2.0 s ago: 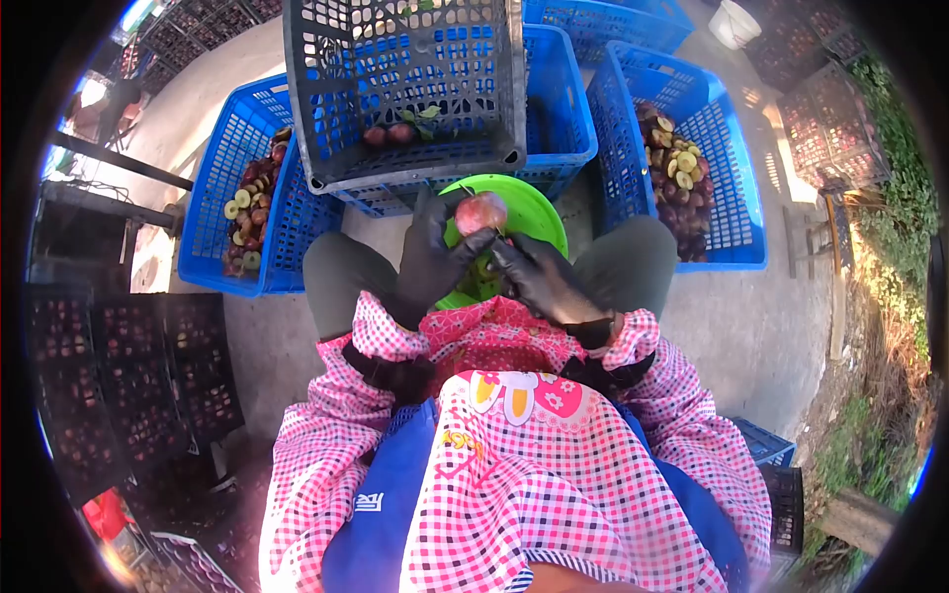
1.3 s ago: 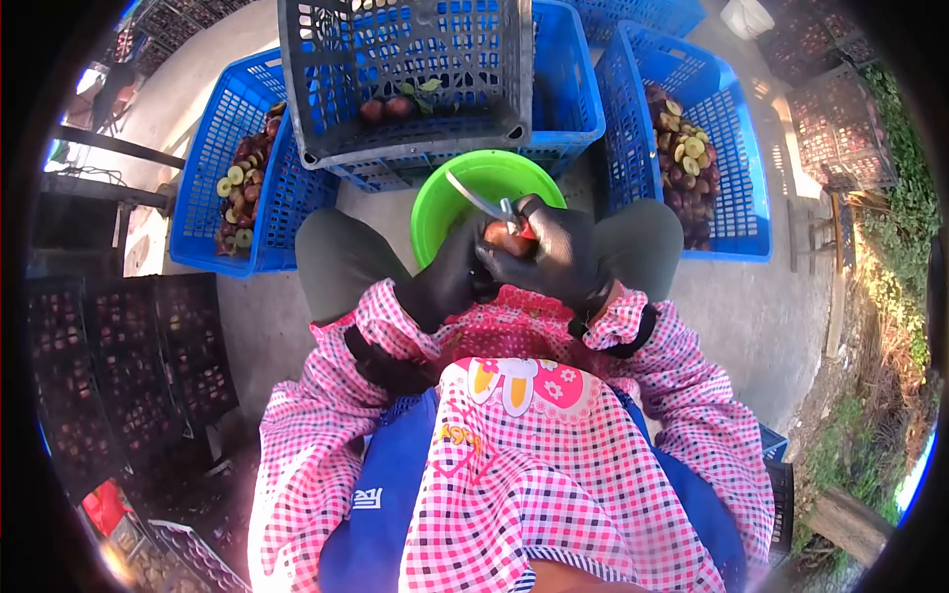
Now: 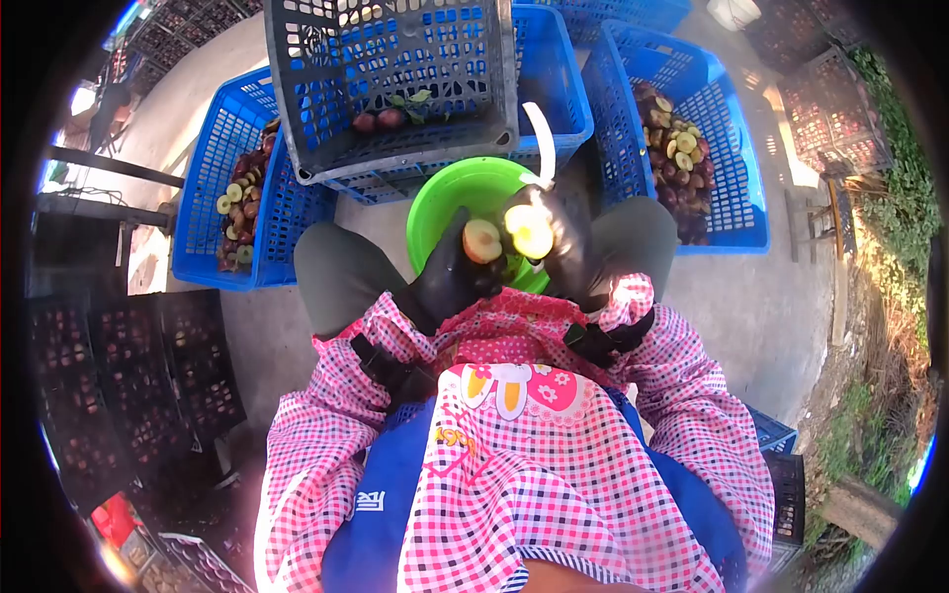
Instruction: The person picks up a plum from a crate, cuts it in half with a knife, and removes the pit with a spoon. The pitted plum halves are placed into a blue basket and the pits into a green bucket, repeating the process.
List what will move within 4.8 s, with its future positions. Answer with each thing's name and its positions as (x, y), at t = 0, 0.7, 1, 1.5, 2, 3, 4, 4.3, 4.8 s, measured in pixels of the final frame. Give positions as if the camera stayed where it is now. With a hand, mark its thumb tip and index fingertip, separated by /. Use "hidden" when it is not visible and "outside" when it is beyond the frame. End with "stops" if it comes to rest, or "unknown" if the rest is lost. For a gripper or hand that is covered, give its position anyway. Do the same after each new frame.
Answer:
red-handled knife: (544, 166) (749, 130) (724, 185) (690, 122) (686, 137) (489, 218) (482, 227) (512, 221) (480, 231)
red plum: (391, 119) (391, 119) (391, 119) (391, 119) (433, 113) (472, 240) (472, 232) (458, 213) (457, 211)
left hand: (484, 228)/(512, 247) (250, 117)/(237, 110) (377, 126)/(387, 112) (380, 111)/(376, 107) (417, 99)/(407, 100) (457, 212)/(488, 211) (457, 217)/(486, 220) (452, 216)/(464, 188) (454, 218)/(464, 202)
right hand: (513, 213)/(505, 200) (720, 134)/(729, 123) (712, 198)/(720, 188) (687, 137)/(667, 125) (677, 157)/(659, 144) (497, 224)/(500, 208) (490, 254)/(506, 242) (500, 243)/(504, 236) (488, 263)/(499, 248)

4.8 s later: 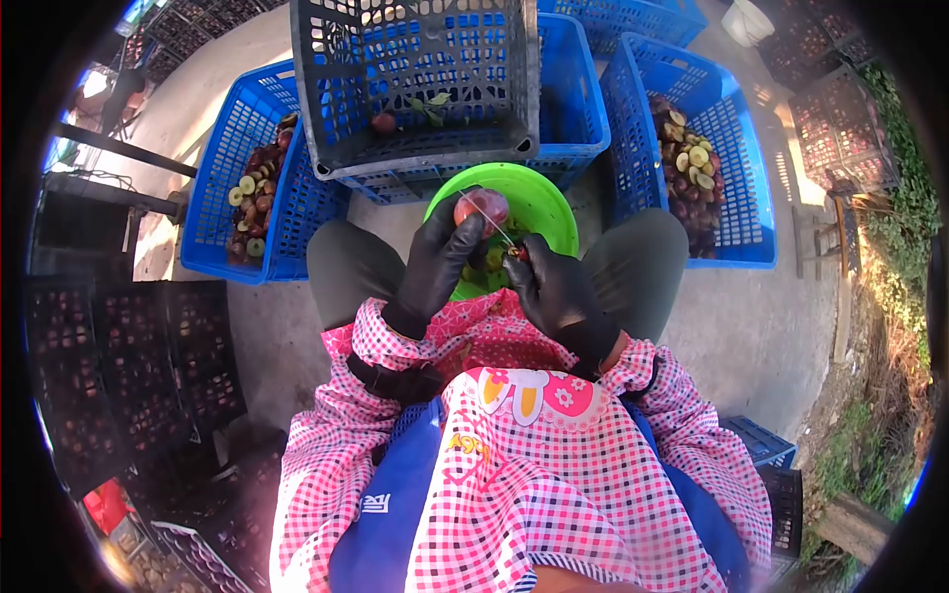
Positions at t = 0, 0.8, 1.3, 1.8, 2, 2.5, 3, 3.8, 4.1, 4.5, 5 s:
red-handled knife: (501, 233) (506, 243) (507, 241) (569, 199) (524, 195) (521, 216) (571, 164) (728, 179) (741, 219) (626, 133) (491, 206)
red plum: (482, 212) (497, 220) (494, 218) (474, 217) (514, 231) (520, 245) (526, 228) hidden hidden hidden hidden
red plum: (383, 123) (383, 123) (383, 123) (383, 123) (383, 123) (383, 123) (383, 123) (389, 113) (407, 104) (445, 87) (469, 224)
left hand: (477, 219)/(485, 204) (496, 227)/(492, 195) (502, 234)/(490, 195) (474, 218)/(483, 208) (484, 225)/(513, 231) (497, 209)/(531, 233) (484, 206)/(527, 241) (380, 108)/(376, 100) (368, 128)/(359, 124) (423, 84)/(454, 86) (441, 198)/(489, 197)
right hand: (507, 265)/(519, 251) (503, 265)/(512, 238) (506, 268)/(513, 249) (520, 248)/(538, 220) (494, 263)/(519, 202) (497, 269)/(523, 223) (572, 196)/(543, 195) (718, 186)/(721, 197) (730, 218)/(728, 232) (632, 160)/(614, 154) (491, 239)/(512, 229)

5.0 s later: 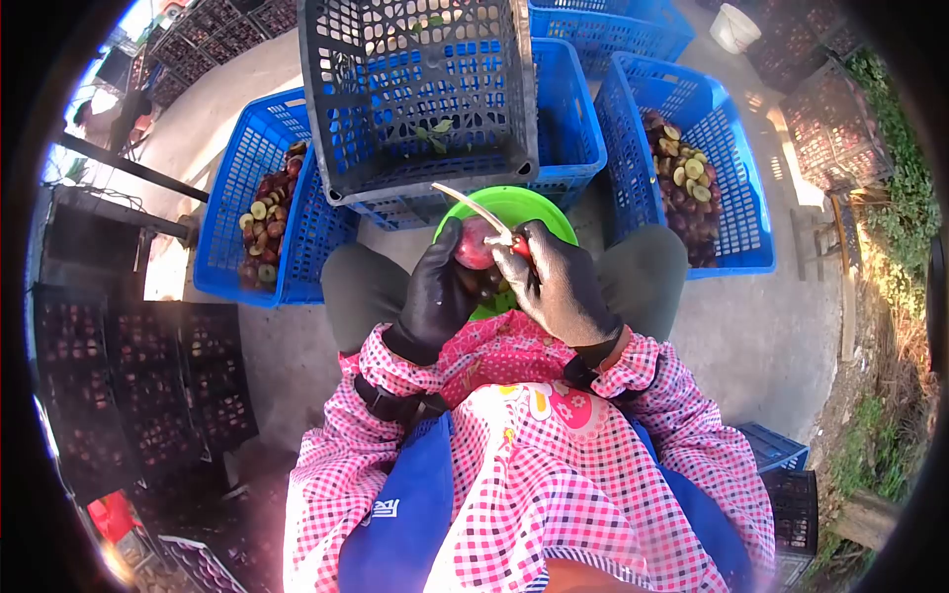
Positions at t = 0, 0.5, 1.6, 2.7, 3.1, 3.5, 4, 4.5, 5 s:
red-handled knife: (495, 225) (498, 233) (496, 254) (507, 219) (514, 207) (505, 233) (540, 191) (594, 178) (722, 209)
red plum: (476, 243) (483, 250) (488, 234) (476, 225) (509, 239) (513, 256) (505, 248) (400, 233) hidden
left hand: (449, 220)/(494, 217) (464, 235)/(492, 225) (474, 234)/(490, 211) (486, 228)/(477, 198) (475, 218)/(511, 217) (498, 230)/(525, 255) (485, 235)/(513, 248) (391, 233)/(395, 215) (191, 253)/(172, 251)
right hand: (497, 256)/(516, 247) (507, 257)/(514, 262) (489, 275)/(498, 258) (520, 239)/(513, 238) (491, 261)/(518, 218) (495, 278)/(516, 234) (521, 236)/(514, 229) (601, 209)/(584, 196) (717, 211)/(721, 207)

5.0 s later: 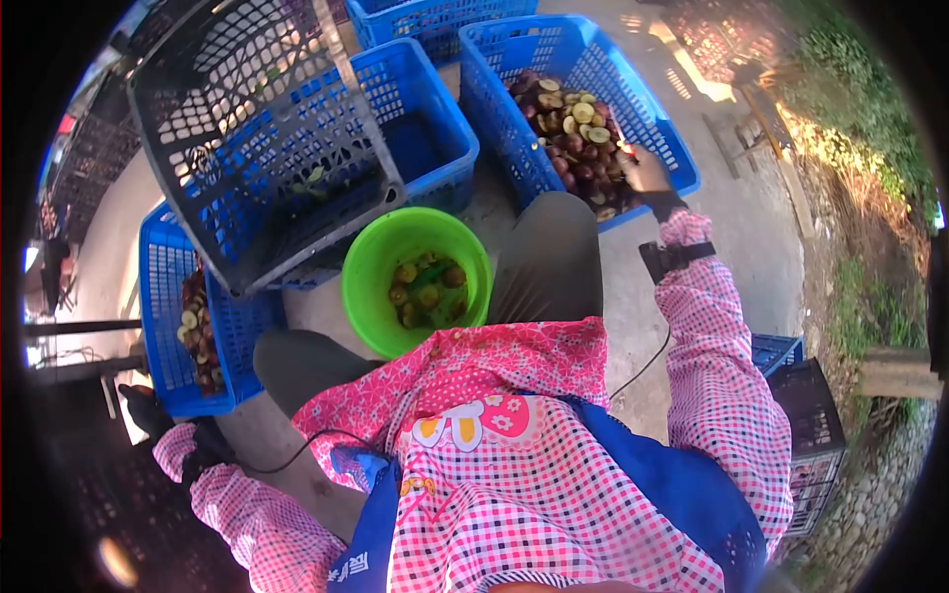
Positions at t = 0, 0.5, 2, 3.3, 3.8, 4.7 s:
red-handled knife: (621, 145) (588, 138) hidden hidden hidden hidden
black plastic crate: (264, 136) (264, 136) (855, 53) (739, 303) stops
blue crate of plum halves: (572, 122) (572, 122) (572, 122) (567, 117) (581, 101) (610, 80)
left hand: (148, 387)/(132, 392) (127, 357)/(131, 369) unknown
right hand: (616, 149)/(620, 143) (583, 150)/(579, 135) (867, 192)/(871, 176) (661, 168)/(661, 172) (697, 124)/(692, 132) (824, 118)/(811, 128)

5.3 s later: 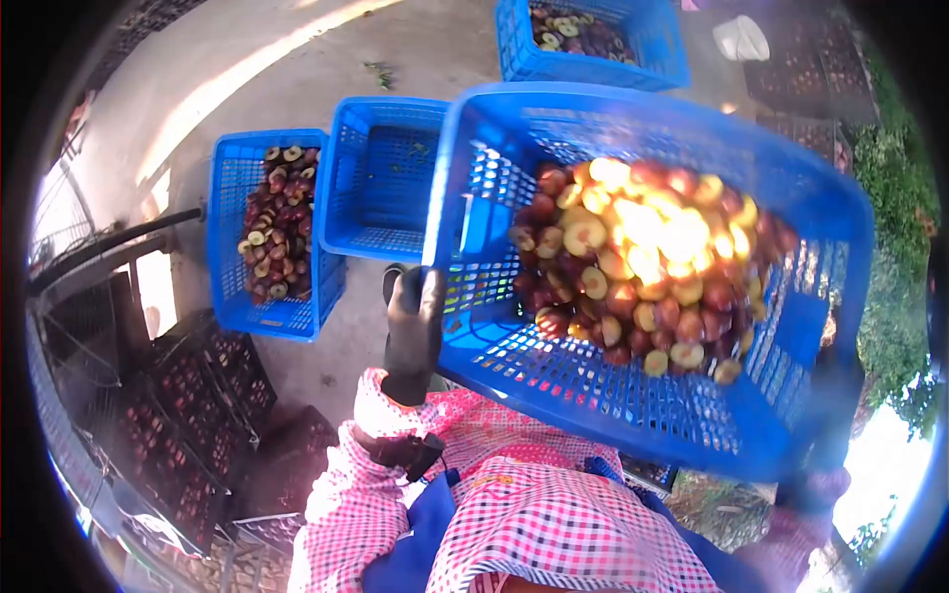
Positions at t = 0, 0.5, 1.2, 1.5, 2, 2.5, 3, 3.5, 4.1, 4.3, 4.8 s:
blue crate of plum halves: (645, 274) (482, 164) (422, 213) (421, 227) (435, 254) stops
plum half: hidden hidden hidden hidden hidden hidden hidden hidden (431, 348) (387, 281) hidden
left hand: (440, 274)/(437, 269) (448, 296)/(468, 289) (293, 278)/(302, 265) (313, 265)/(311, 256) (358, 293)/(360, 282) (460, 299)/(455, 291) (468, 281)/(462, 269) (466, 259)/(461, 244) (450, 347)/(450, 321) (380, 291)/(363, 266) (394, 359)/(395, 348)
right hand: (824, 346)/(821, 336) (638, 14)/(625, 4) (576, 255)/(579, 247) (572, 226)/(562, 220) (499, 289)/(495, 284) (465, 279)/(468, 280) (470, 285)/(473, 289) (477, 286)/(486, 276) (461, 299)/(467, 291) (455, 303)/(460, 294) (469, 338)/(470, 327)

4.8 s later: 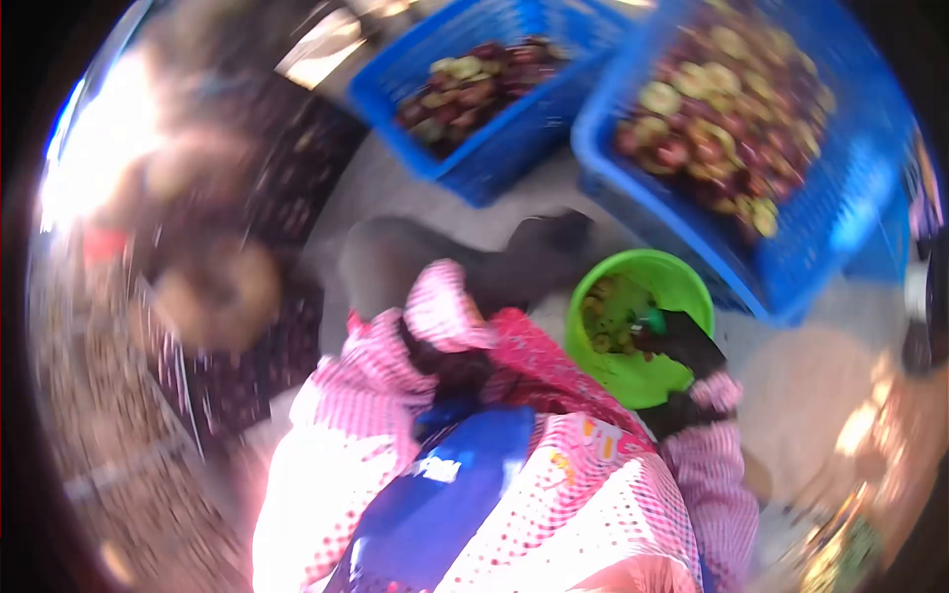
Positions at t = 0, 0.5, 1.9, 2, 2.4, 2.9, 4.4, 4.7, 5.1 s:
red-handled knife: (647, 344) (837, 398) (766, 357) (772, 351) (771, 352) (771, 352) (771, 352) hidden hidden
green-handled pitting tool: (649, 322) (839, 378) (759, 339) (759, 343) (759, 391) (749, 398) (726, 365) (721, 335) (772, 375)
handful of plum pieces: hidden (615, 312) (615, 312) (615, 312) (655, 364) hidden (638, 300) (634, 319) (617, 311)
left hand: (582, 249)/(588, 244) (629, 314)/(643, 274) (592, 361)/(602, 348) (589, 365)/(600, 353) (660, 380)/(665, 361) (621, 341)/(627, 327) (663, 283)/(668, 296) (649, 297)/(661, 310) (612, 295)/(638, 309)
right hand: (636, 339)/(639, 332) (831, 349)/(821, 339) (752, 335)/(750, 344) (753, 337)/(749, 347) (751, 381)/(746, 384) (742, 389)/(734, 389) (720, 385)/(727, 365) (699, 352)/(703, 334) (752, 363)/(772, 350)

